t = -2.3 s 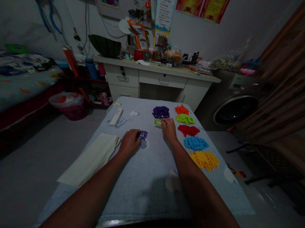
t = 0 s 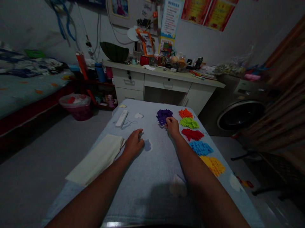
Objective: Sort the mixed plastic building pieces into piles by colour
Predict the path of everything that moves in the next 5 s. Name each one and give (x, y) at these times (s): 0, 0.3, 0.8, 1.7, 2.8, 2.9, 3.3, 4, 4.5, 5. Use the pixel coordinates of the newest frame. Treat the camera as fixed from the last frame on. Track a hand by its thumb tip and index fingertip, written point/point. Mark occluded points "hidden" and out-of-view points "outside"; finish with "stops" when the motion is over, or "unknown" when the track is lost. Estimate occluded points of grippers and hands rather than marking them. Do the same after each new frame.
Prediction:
left hand: (141, 140)/(143, 131) (141, 140)/(143, 131) (142, 140)/(143, 131) (142, 141)/(144, 132) (143, 142)/(145, 134) (143, 142)/(145, 134) (143, 143)/(144, 134) (143, 144)/(145, 136) (143, 145)/(144, 137) (141, 148)/(143, 141)
right hand: (167, 120)/(165, 120) (168, 115)/(168, 114) (168, 116)/(168, 114) (156, 142)/(156, 139) (156, 143)/(156, 140) (156, 143)/(156, 139) (156, 144)/(156, 140) (156, 145)/(156, 141) (155, 146)/(155, 141) (155, 149)/(154, 144)

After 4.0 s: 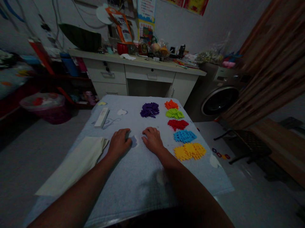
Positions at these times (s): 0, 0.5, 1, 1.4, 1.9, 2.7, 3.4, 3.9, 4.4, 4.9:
left hand: (129, 139)/(130, 131) (129, 140)/(131, 132) (128, 143)/(129, 136) (128, 144)/(129, 137) (129, 147)/(131, 139) (130, 147)/(132, 139) (132, 145)/(133, 138) stops
right hand: (143, 138)/(143, 134) (142, 139)/(142, 134) (142, 142)/(141, 138) (142, 143)/(141, 138) (144, 146)/(143, 141) (143, 146)/(143, 141) (145, 145)/(144, 140) (146, 145)/(145, 140) (147, 144)/(146, 140) (177, 144)/(176, 136)

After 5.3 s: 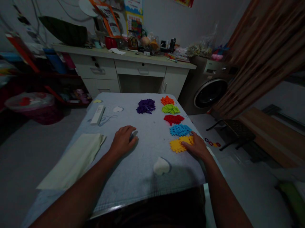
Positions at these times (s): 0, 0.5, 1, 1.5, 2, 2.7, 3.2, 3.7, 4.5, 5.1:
bunch of yellow building pieces: (181, 144) (178, 145) (169, 142) (146, 129) (143, 130) (141, 129) (140, 130) (143, 127) stops
bunch of blue building pieces: (181, 130) (181, 130) (181, 130) (181, 130) (181, 130) (181, 130) (181, 130) (178, 129) (167, 133) (139, 127)
left hand: (136, 137)/(136, 130) (156, 162)/(159, 144) (171, 153)/(167, 132) (144, 136)/(141, 116) (141, 138)/(135, 124) (135, 131)/(132, 121) (131, 128)/(131, 122) (145, 143)/(140, 127) (139, 132)/(138, 127) (145, 136)/(137, 120)
right hand: (183, 141)/(190, 132) (178, 140)/(183, 134) (169, 136)/(169, 135) (148, 121)/(147, 121) (162, 145)/(161, 136) (160, 132)/(153, 132) (152, 125)/(149, 122) (176, 129)/(185, 121) (169, 138)/(168, 129) (143, 130)/(142, 116)

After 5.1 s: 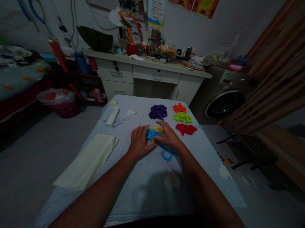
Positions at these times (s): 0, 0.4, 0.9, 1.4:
bunch of yellow building pieces: (155, 134) (155, 134) (150, 130) (155, 130)
bunch of blue building pieces: (154, 135) (158, 139) (149, 131) (158, 134)
blue square frame piece: (167, 155) (167, 155) (157, 148) (157, 148)
left hand: (156, 144)/(150, 127) (148, 136)/(146, 128) (145, 131)/(140, 121) (154, 144)/(150, 127)
right hand: (155, 138)/(155, 123) (171, 161)/(169, 142) (157, 136)/(153, 130) (180, 129)/(190, 124)

